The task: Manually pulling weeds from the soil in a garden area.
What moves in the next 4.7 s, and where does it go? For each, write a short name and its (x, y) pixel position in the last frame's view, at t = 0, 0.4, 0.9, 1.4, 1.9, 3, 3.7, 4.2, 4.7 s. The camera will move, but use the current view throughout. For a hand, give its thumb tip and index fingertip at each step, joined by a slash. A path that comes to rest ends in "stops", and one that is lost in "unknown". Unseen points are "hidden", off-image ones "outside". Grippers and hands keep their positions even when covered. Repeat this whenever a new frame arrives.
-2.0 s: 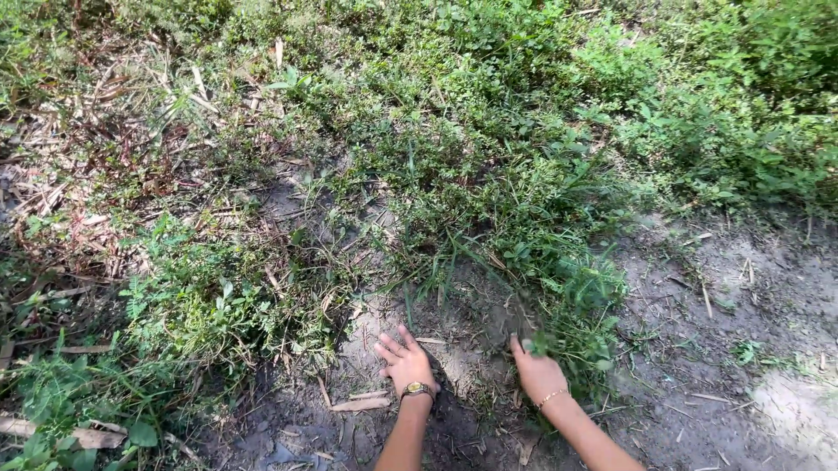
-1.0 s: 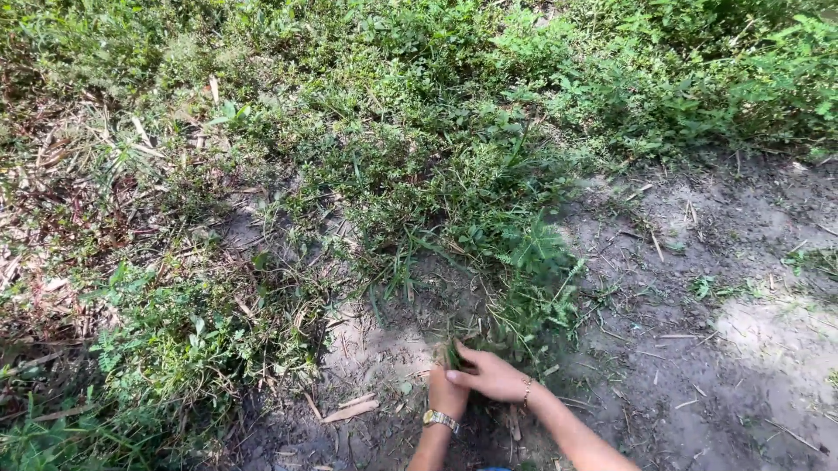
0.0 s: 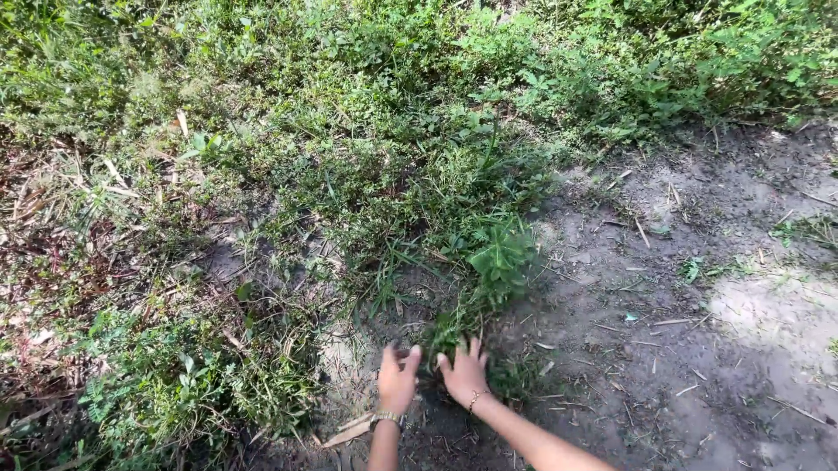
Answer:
long leafy weed with feathery fronds: (484, 288) (468, 281) (462, 289) stops
left hand: (419, 346)/(407, 345) (427, 340)/(403, 337) (403, 378)/(406, 361) (443, 395)/(407, 356) (443, 401)/(407, 357) (439, 395)/(409, 355) stops
right hand: (437, 353)/(455, 345) (436, 375)/(430, 338) (559, 304)/(554, 286) (555, 334)/(531, 298) (544, 305)/(527, 283) (532, 358)/(527, 313) (478, 387)/(461, 358) (514, 372)/(486, 325) (565, 370)/(546, 319)

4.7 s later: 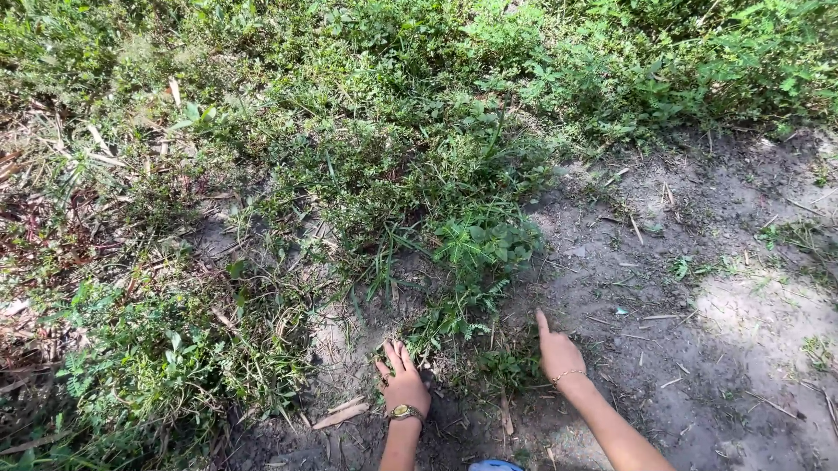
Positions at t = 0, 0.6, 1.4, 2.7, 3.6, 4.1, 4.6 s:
right hand: (556, 360)/(539, 310) (537, 308)/(523, 271) (551, 280)/(539, 254) (539, 371)/(572, 322) (560, 309)/(572, 268) (577, 367)/(601, 327) (552, 331)/(542, 325)

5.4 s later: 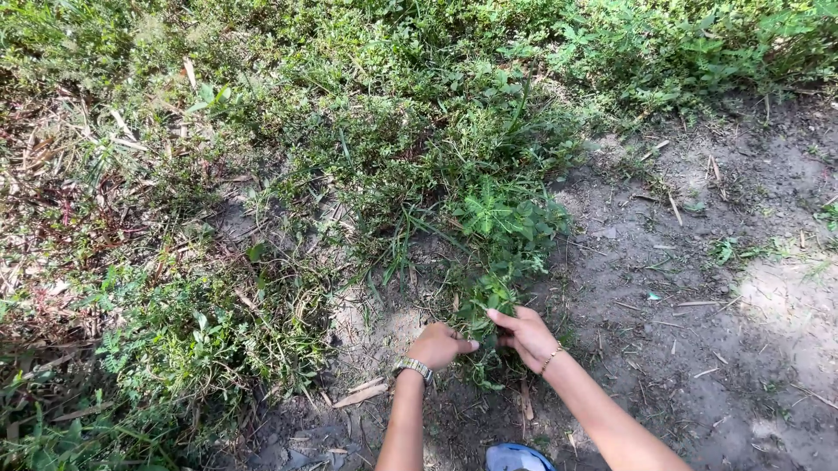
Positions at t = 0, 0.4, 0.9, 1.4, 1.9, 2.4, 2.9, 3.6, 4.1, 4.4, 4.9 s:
long leafy weed with feathery fronds: (495, 268) (538, 259) (534, 262) (541, 252) stops
left hand: (472, 348)/(465, 358) (374, 298)/(387, 303) (481, 355)/(472, 328) (421, 339)/(425, 333) (449, 372)/(400, 337) (450, 369)/(390, 328) (429, 363)/(402, 335) (410, 367)/(402, 334) (430, 365)/(400, 335) stops
right hand: (488, 309)/(488, 308) (589, 301)/(590, 301) (546, 313)/(542, 290) (500, 350)/(471, 335) (497, 379)/(457, 328) (449, 449)/(412, 423) (486, 357)/(443, 336) (425, 383)/(397, 366) (489, 282)/(494, 258) (509, 290)/(496, 257) (487, 336)/(479, 315)

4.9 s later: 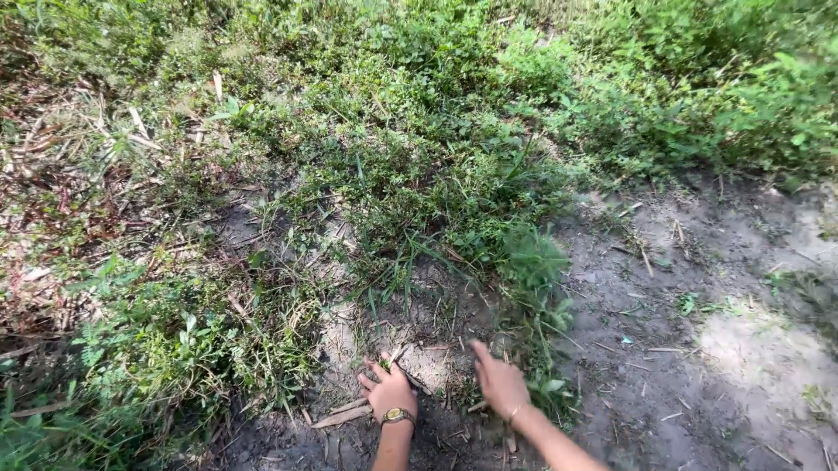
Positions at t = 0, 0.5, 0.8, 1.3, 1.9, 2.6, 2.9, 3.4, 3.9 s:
long leafy weed with feathery fronds: (537, 290) (537, 290) (537, 290) (537, 290) (537, 290) (537, 290) (537, 290) (526, 297) (498, 293)
broad-leaved weed sprig: (550, 392) (520, 370) (319, 386) hidden hidden hidden hidden hidden hidden
left hand: (414, 393)/(385, 355) (386, 385)/(383, 386) (368, 397)/(350, 395) (431, 404)/(368, 368) (430, 411)/(370, 371) (430, 412)/(373, 370) (429, 411)/(372, 370) stops
right hand: (476, 362)/(470, 342) (463, 376)/(446, 350) (343, 404)/(320, 398) (464, 324)/(438, 306) (479, 285)/(467, 265) (496, 296)/(481, 268) (494, 290)/(471, 262) (532, 278)/(546, 252) (439, 354)/(445, 323)

